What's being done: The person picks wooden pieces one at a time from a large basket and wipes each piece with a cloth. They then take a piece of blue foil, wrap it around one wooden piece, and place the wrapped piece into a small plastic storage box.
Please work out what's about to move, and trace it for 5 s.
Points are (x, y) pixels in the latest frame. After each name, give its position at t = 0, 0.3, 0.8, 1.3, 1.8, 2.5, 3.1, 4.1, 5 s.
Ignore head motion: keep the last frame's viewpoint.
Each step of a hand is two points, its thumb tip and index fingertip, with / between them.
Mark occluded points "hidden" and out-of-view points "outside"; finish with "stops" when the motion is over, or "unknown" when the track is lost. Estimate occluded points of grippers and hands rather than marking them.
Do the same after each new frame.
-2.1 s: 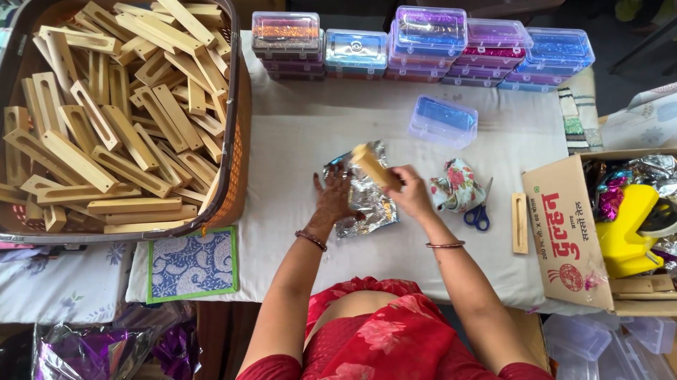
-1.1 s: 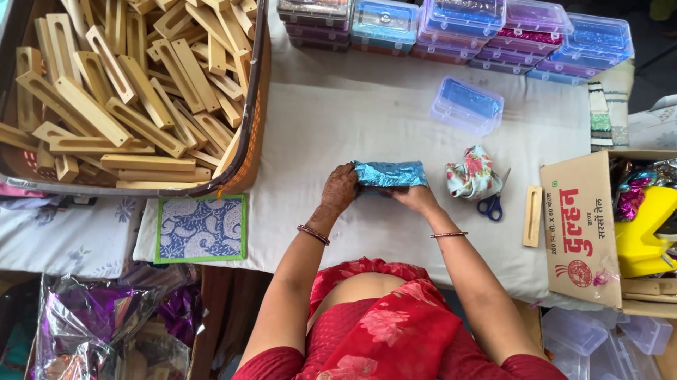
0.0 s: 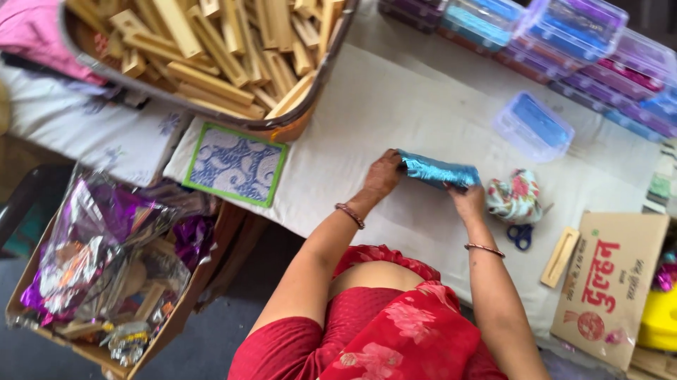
blue and silver foil sheet: (438, 172) (431, 180) (427, 182) (425, 179) (425, 175) (417, 178) (425, 178) (427, 173) (423, 170)
left hand: (403, 168)/(401, 163) (397, 168)/(397, 162) (396, 172)/(394, 167) (403, 171)/(400, 166) (405, 171)/(402, 164) (391, 165)/(386, 167) (411, 198)/(415, 179) (421, 179)/(411, 172) (414, 170)/(406, 171)
right hand: (444, 183)/(450, 179) (453, 193)/(456, 182) (454, 192)/(454, 185) (448, 185)/(452, 180) (449, 189)/(450, 178) (417, 197)/(419, 177) (420, 200)/(433, 176) (437, 187)/(443, 183) (437, 177)/(448, 174)

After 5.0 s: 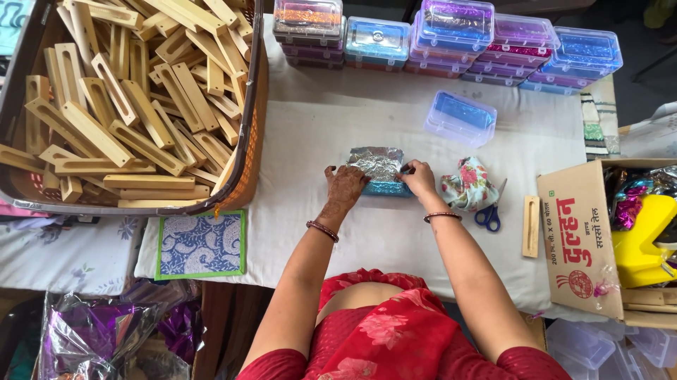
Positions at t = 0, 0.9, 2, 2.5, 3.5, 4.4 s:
blue and silver foil sheet: (379, 174) (382, 180) (380, 189) (375, 197) stops
left hand: (368, 178)/(362, 180) (362, 179)/(363, 180) (353, 187)/(363, 183) (355, 200)/(361, 186) (356, 194)/(361, 185) (362, 191)/(362, 191)
right hand: (396, 176)/(405, 169) (393, 181)/(395, 179) (406, 192)/(395, 180) (398, 195)/(394, 192) (407, 202)/(399, 193) (407, 200)/(401, 195)

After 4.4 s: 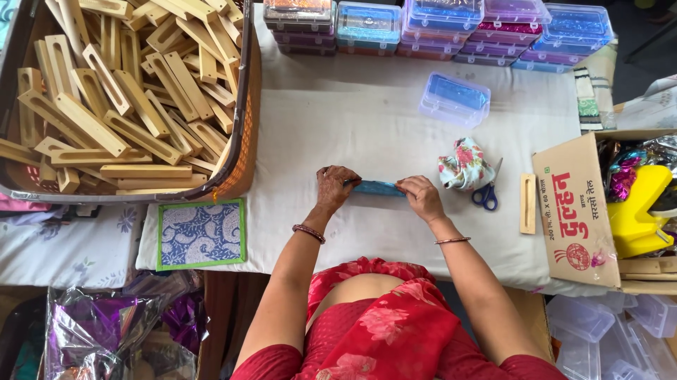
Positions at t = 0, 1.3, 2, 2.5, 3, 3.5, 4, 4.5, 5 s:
blue and silver foil sheet: (377, 188) (427, 165) (479, 138) (470, 110) (465, 112) (465, 110) stops
small clear plastic box: (455, 100) (455, 100) (470, 108) (473, 103) (464, 107) (467, 105) (469, 102) stops
left hand: (359, 182)/(359, 181) (413, 168)/(420, 156) (450, 91)/(443, 102) (458, 110)/(464, 104) (452, 108)/(462, 95) (449, 107)/(458, 100) (452, 107)/(457, 94) stops
right hand: (404, 189)/(398, 184) (440, 172)/(438, 160) (508, 150)/(506, 141) (486, 114)/(481, 106) (471, 114)/(469, 108) (471, 119)/(475, 100) (476, 117)/(479, 101) (480, 114)/(480, 101) (482, 113)/(481, 97)

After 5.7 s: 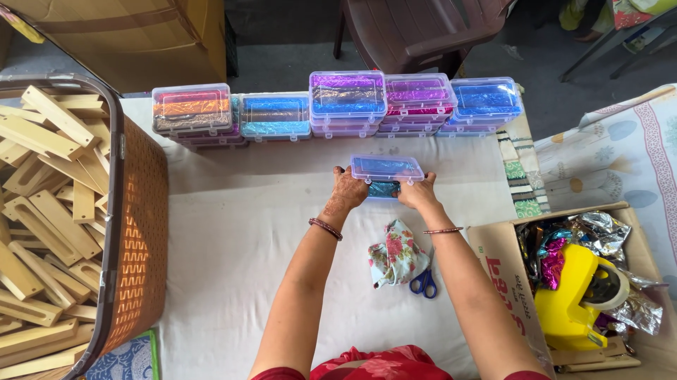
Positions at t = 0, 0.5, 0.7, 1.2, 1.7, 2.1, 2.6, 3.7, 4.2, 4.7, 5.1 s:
blue and silver foil sheet: (383, 189) (384, 190) (384, 193) (385, 192) (386, 193) (384, 190) (346, 231) (327, 256) (330, 263) (323, 267) (322, 260)
left hand: (363, 181)/(369, 177) (365, 186)/(373, 176) (370, 186)/(375, 176) (376, 190)/(375, 179) (375, 188)/(374, 175) (366, 201)/(369, 179) (328, 242)/(335, 226) (319, 267)/(320, 262) (319, 267)/(316, 264) (317, 268)/(294, 241) (315, 278)/(291, 227)
right hand: (393, 194)/(394, 180) (392, 198)/(391, 182) (394, 200)/(390, 184) (394, 201)/(395, 192) (393, 205)/(389, 189) (392, 202)/(394, 186) (361, 242)/(358, 226) (333, 235)/(333, 232) (336, 256)/(338, 250) (334, 272)/(329, 251) (335, 269)/(332, 249)

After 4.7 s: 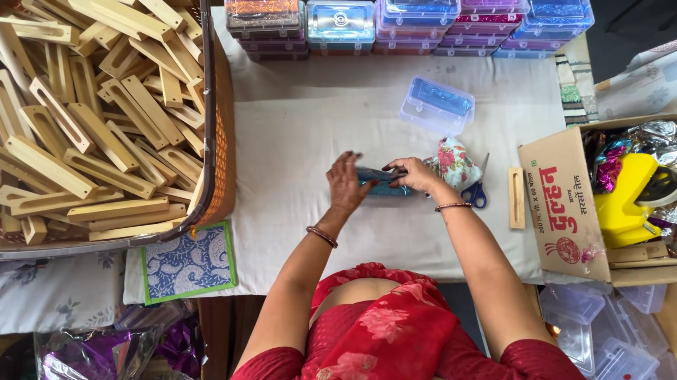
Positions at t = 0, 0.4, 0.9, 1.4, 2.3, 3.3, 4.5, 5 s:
blue and silver foil sheet: (381, 182) (378, 178) (378, 175) (370, 178) (373, 181) (464, 145) (440, 98) (437, 98)
small clear plastic box: (437, 107) (437, 107) (437, 107) (437, 107) (437, 107) (437, 107) (451, 101) (448, 98)
left hand: (377, 181)/(359, 153) (373, 192)/(349, 148) (364, 178)/(362, 172) (360, 178)/(361, 173) (357, 176)/(358, 173) (433, 101)/(434, 109) (431, 114)/(431, 104) (438, 120)/(430, 117)
right hand: (390, 188)/(384, 170) (390, 186)/(386, 169) (389, 177)/(383, 162) (391, 187)/(383, 176) (393, 183)/(387, 177) (488, 165)/(487, 152) (462, 112)/(457, 102) (456, 112)/(453, 105)

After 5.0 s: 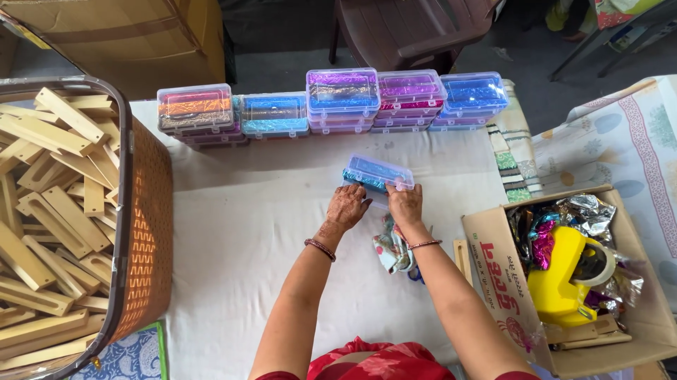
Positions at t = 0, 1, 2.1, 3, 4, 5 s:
blue and silver foil sheet: (366, 180) (380, 189) stops
small clear plastic box: (379, 179) (381, 186) (375, 196) stops
floral cloth: (392, 248) (395, 253) (385, 239) (389, 241) (387, 243) (352, 254)
pair of slotted wooden pieces: hidden hidden hidden (15, 187) (145, 162) (326, 256)
left hand: (371, 201)/(363, 197) (359, 183)/(353, 174) (31, 265)/(13, 273) (29, 222)/(10, 207) (155, 178)/(126, 167) (330, 287)/(318, 256)
right hand: (389, 191)/(386, 184) (392, 217)/(402, 199) (363, 250)/(370, 230) (368, 251)/(375, 234) (368, 252)/(371, 234) (353, 273)/(338, 261)

